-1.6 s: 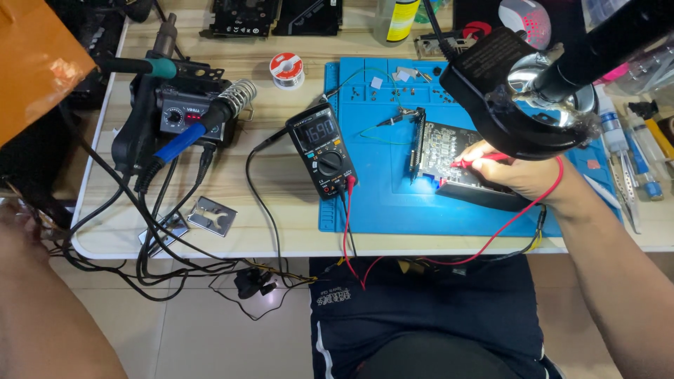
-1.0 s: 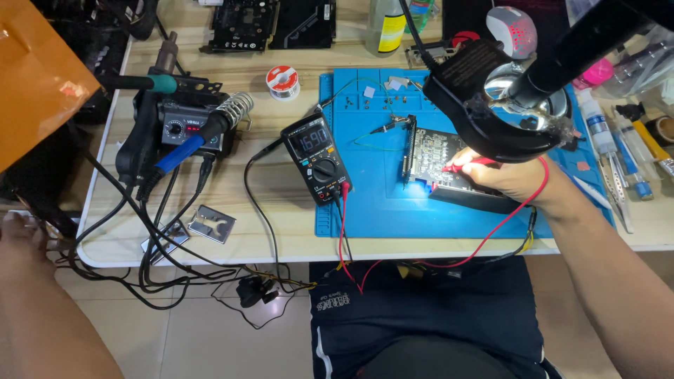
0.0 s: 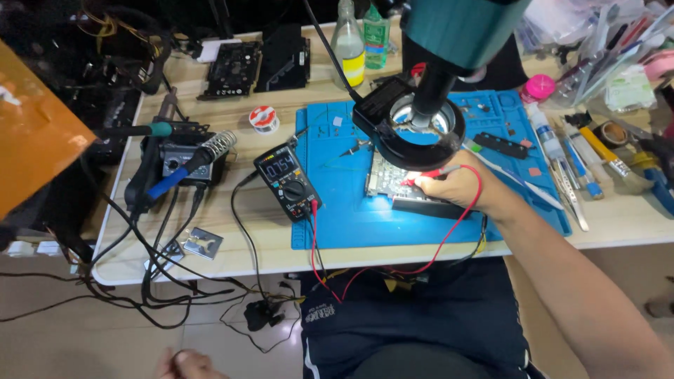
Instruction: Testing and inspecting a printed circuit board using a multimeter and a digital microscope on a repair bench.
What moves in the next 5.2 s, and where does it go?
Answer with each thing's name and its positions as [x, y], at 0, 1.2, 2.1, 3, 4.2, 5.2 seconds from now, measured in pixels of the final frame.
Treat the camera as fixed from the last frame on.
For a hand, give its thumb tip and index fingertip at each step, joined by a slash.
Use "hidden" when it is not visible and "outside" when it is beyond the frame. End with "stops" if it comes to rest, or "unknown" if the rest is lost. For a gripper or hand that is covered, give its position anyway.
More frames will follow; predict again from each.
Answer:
graphics card circuit board on black base: [406, 181] [422, 184] [423, 184] [418, 180] stops
red multimeter probe: [428, 177] [470, 194] [469, 202] [468, 206] stops
left hand: [180, 357]/[163, 352] [399, 205]/[382, 193] [379, 196]/[338, 172] [389, 196]/[379, 176] [389, 192]/[380, 177] [364, 185]/[369, 172]
right hand: [416, 181]/[442, 183] [455, 213]/[453, 204] [455, 216]/[453, 212] [453, 218]/[451, 215] stops

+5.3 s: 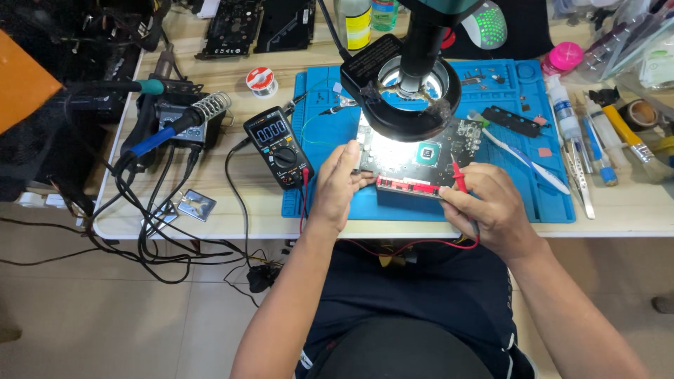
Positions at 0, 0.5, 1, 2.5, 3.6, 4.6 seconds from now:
red multimeter probe: [462, 185] [458, 180] [460, 179] [472, 180] [446, 161] [434, 160]
left hand: [354, 146]/[365, 145] [368, 164]/[348, 125] [396, 192]/[387, 163] [369, 175]/[366, 149] [396, 191]/[363, 145] [393, 192]/[360, 147]
right hand: [445, 196]/[442, 194] [446, 194]/[442, 190] [444, 195]/[444, 190] [459, 184]/[450, 172] [430, 166]/[426, 155] [417, 164]/[416, 161]

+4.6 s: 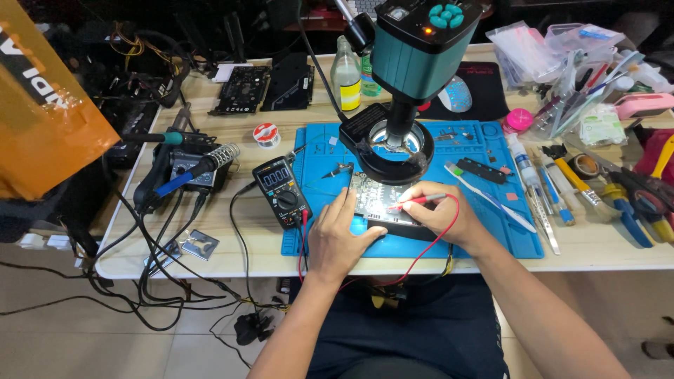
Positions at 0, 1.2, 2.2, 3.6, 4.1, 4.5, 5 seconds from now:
red multimeter probe: [417, 200] [484, 206] [408, 191] [402, 196] stops
right hand: [402, 203]/[402, 201] [487, 208]/[470, 200] [401, 196]/[396, 199] [395, 190]/[396, 198] [392, 192]/[396, 202] [393, 183]/[394, 193] [393, 186]/[393, 196]

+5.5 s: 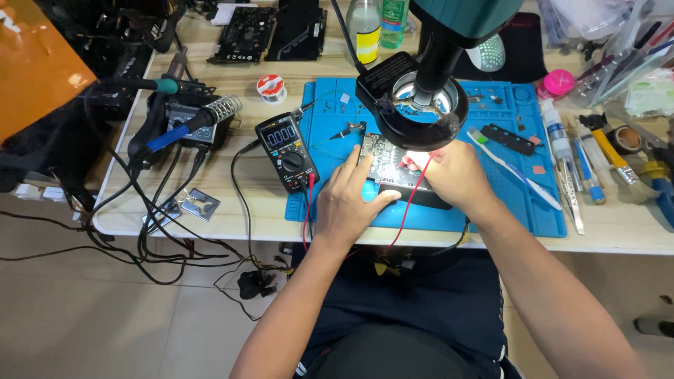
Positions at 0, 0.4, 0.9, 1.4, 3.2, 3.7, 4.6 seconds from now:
left hand: [395, 195]/[369, 155] [396, 195]/[368, 154] [348, 238]/[333, 212] [32, 207]/[17, 202] [50, 199]/[34, 195] [51, 201]/[42, 193] [103, 318]/[88, 315]

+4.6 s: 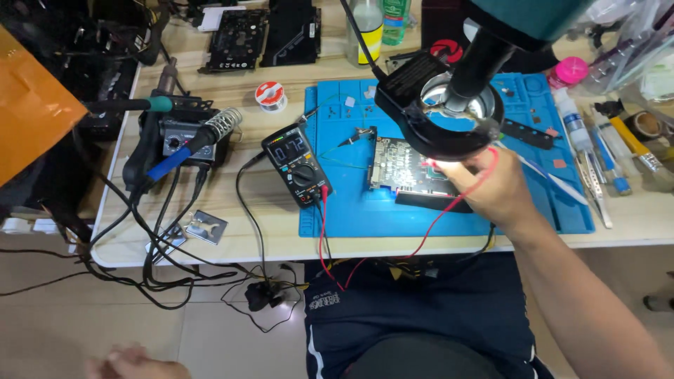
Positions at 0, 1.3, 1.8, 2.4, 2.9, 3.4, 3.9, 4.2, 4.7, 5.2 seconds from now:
graphics card circuit board on black base: [417, 171] [437, 164] [437, 154] [433, 156] [432, 155] [430, 156] [429, 156] [431, 155] [433, 158] [438, 166]
red multimeter probe: [444, 162] [496, 175] [497, 167] [493, 166] [492, 163] [492, 162] [492, 164] [492, 166] [493, 171] [482, 186]
left hand: [111, 357]/[94, 356] [378, 167]/[375, 142] [373, 163]/[373, 138] [372, 160]/[372, 139] [372, 160]/[371, 139] [383, 166]/[371, 140] [385, 171]/[371, 139] [387, 171]/[372, 138] [387, 172]/[374, 138] [384, 170]/[380, 137]
right hand: [438, 163]/[437, 156] [472, 200]/[470, 187] [470, 192]/[471, 179] [470, 189]/[469, 177] [468, 188]/[468, 176] [467, 189]/[468, 176] [468, 188]/[468, 177] [467, 189]/[468, 177] [468, 191]/[469, 181] [464, 209]/[467, 199]

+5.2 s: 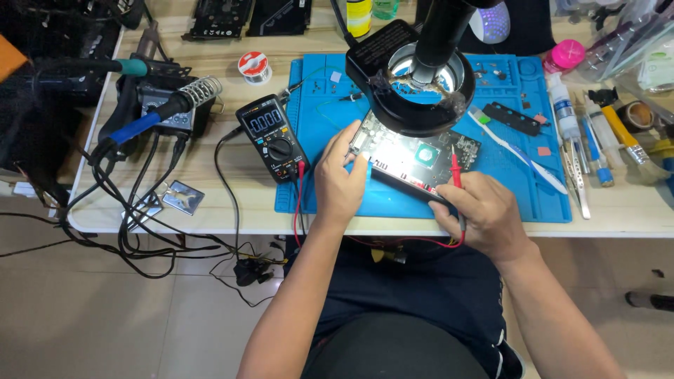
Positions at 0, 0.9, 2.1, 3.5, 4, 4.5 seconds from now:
left hand: [361, 156]/[358, 122] [388, 167]/[378, 146] [392, 170]/[376, 165] [392, 171]/[373, 159] [392, 175]/[369, 134] [392, 175]/[373, 144]

